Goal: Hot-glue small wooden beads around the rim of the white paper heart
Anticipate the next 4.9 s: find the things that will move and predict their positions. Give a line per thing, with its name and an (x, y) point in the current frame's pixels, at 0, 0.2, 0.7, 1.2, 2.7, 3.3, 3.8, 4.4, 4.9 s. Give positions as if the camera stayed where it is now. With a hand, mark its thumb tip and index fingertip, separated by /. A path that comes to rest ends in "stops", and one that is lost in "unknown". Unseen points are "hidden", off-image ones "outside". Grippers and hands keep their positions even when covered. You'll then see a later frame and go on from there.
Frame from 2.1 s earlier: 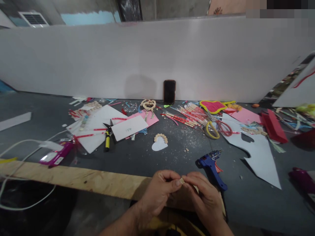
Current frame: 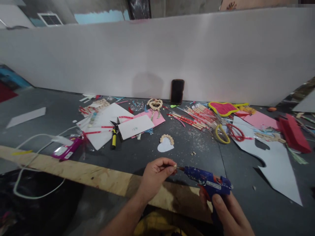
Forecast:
small wooden bead: (175, 168) (175, 167) (175, 167) (175, 167) (175, 164) (174, 162) (178, 150) (173, 146) (173, 146)
blue hot glue gun: (209, 182) (209, 182) (210, 182) (209, 183) (218, 163) stops
left hand: (175, 167)/(175, 165) (177, 170)/(175, 166) (176, 169)/(176, 166) (176, 168)/(174, 166) (175, 166)/(173, 164) (169, 164)/(173, 164) (164, 157)/(169, 155) (164, 150)/(174, 135) (164, 151)/(173, 138)
right hand: (214, 195)/(207, 188) (213, 194)/(206, 188) (213, 197)/(206, 188) (213, 197)/(206, 184) (182, 173)/(179, 171) (178, 168)/(176, 163) (179, 152)/(179, 151) (173, 146)/(175, 147) (173, 146)/(175, 147)

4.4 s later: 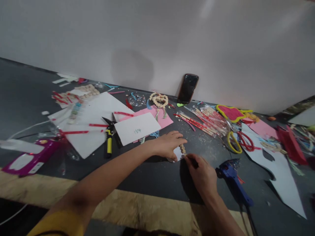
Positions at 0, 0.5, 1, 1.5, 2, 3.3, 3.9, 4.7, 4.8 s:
white paper heart with bead rim: (179, 152) (178, 153) (178, 153) (178, 154) (178, 153) (177, 153) (178, 153) (183, 156) (184, 156)
left hand: (175, 161)/(187, 143) (174, 161)/(185, 147) (175, 161)/(185, 147) (175, 162)/(185, 147) (175, 162)/(185, 147) (170, 141)/(182, 141) (173, 141)/(183, 138) (173, 145)/(183, 143) (176, 147)/(183, 144)
right hand: (187, 157)/(187, 156) (185, 156)/(187, 156) (184, 155)/(186, 157) (187, 157)/(186, 157) (186, 156)/(185, 157) (183, 183)/(176, 173) (171, 178)/(170, 162) (190, 177)/(183, 168) (193, 175)/(185, 168)

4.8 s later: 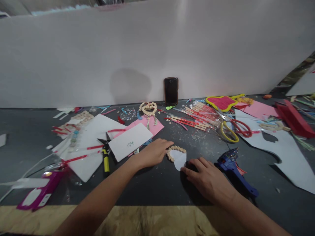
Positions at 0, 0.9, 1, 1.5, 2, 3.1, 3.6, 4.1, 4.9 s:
white paper heart with bead rim: (177, 157) (178, 158) (178, 158) (178, 158) (178, 159) (181, 160) (184, 162) (183, 159) (182, 159)
left hand: (167, 150)/(175, 145) (175, 163)/(179, 146) (175, 164)/(179, 146) (176, 170)/(180, 147) (177, 171)/(180, 147) (172, 173)/(169, 176) (178, 171)/(176, 154) (185, 164)/(181, 147) (186, 165)/(183, 149)
right hand: (190, 175)/(181, 169) (187, 152)/(185, 150) (187, 151)/(185, 151) (186, 151)/(185, 152) (186, 151)/(185, 151) (226, 187)/(233, 196) (219, 184)/(210, 172) (195, 168)/(188, 159) (191, 165)/(186, 153)

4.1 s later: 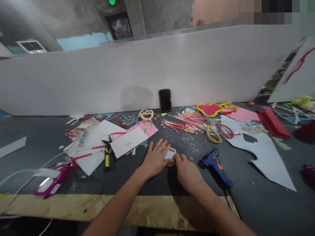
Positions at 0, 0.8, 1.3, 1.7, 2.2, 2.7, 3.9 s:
blue hot glue gun: (214, 165) (214, 165) (214, 165) (214, 165) (214, 165) (215, 169) (239, 171)
left hand: (172, 160)/(170, 146) (173, 161)/(172, 148) (172, 163)/(173, 148) (171, 163)/(173, 149) (172, 164)/(173, 149) (184, 168)/(188, 158) (227, 207)/(229, 193)
right hand: (181, 164)/(175, 157) (178, 162)/(175, 152) (179, 162)/(176, 152) (178, 162)/(175, 152) (183, 171)/(177, 162) (221, 182)/(218, 170) (252, 182)/(239, 172)

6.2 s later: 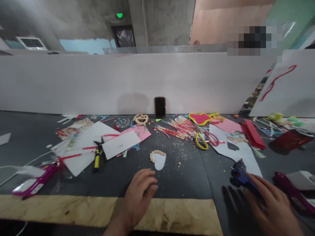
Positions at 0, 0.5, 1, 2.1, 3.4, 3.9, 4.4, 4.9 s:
red and yellow scissors: (204, 138) (204, 138) (204, 138) (206, 132) hidden (254, 182) (250, 197) (250, 202)
left hand: (156, 184)/(158, 183) (201, 200)/(204, 190) (201, 174)/(219, 170) (116, 191)/(118, 182) (168, 184)/(172, 171) (233, 197)/(228, 171) (221, 189)/(219, 186) (216, 195)/(213, 210)
right hand: (245, 190)/(242, 174) (185, 201)/(182, 190) (181, 207)/(174, 181) (206, 130)/(208, 126) unknown

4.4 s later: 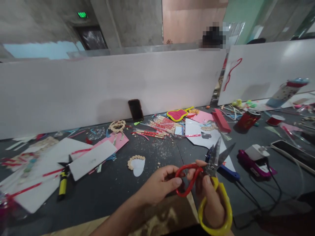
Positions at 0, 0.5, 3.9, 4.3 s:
red and yellow scissors: (208, 179) (209, 183) hidden (198, 174)
wooden chopsticks in red wrapper: hidden hidden (144, 132) (121, 140)
left hand: (183, 178)/(186, 176) (180, 186)/(181, 201) (137, 134)/(136, 134) (114, 145)/(117, 144)
right hand: (204, 174)/(198, 163) (208, 179)/(199, 167) unknown

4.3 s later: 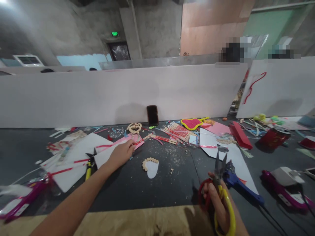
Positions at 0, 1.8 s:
red and yellow scissors: (217, 186) (185, 175)
left hand: (135, 145)/(137, 145) (101, 166)/(107, 154)

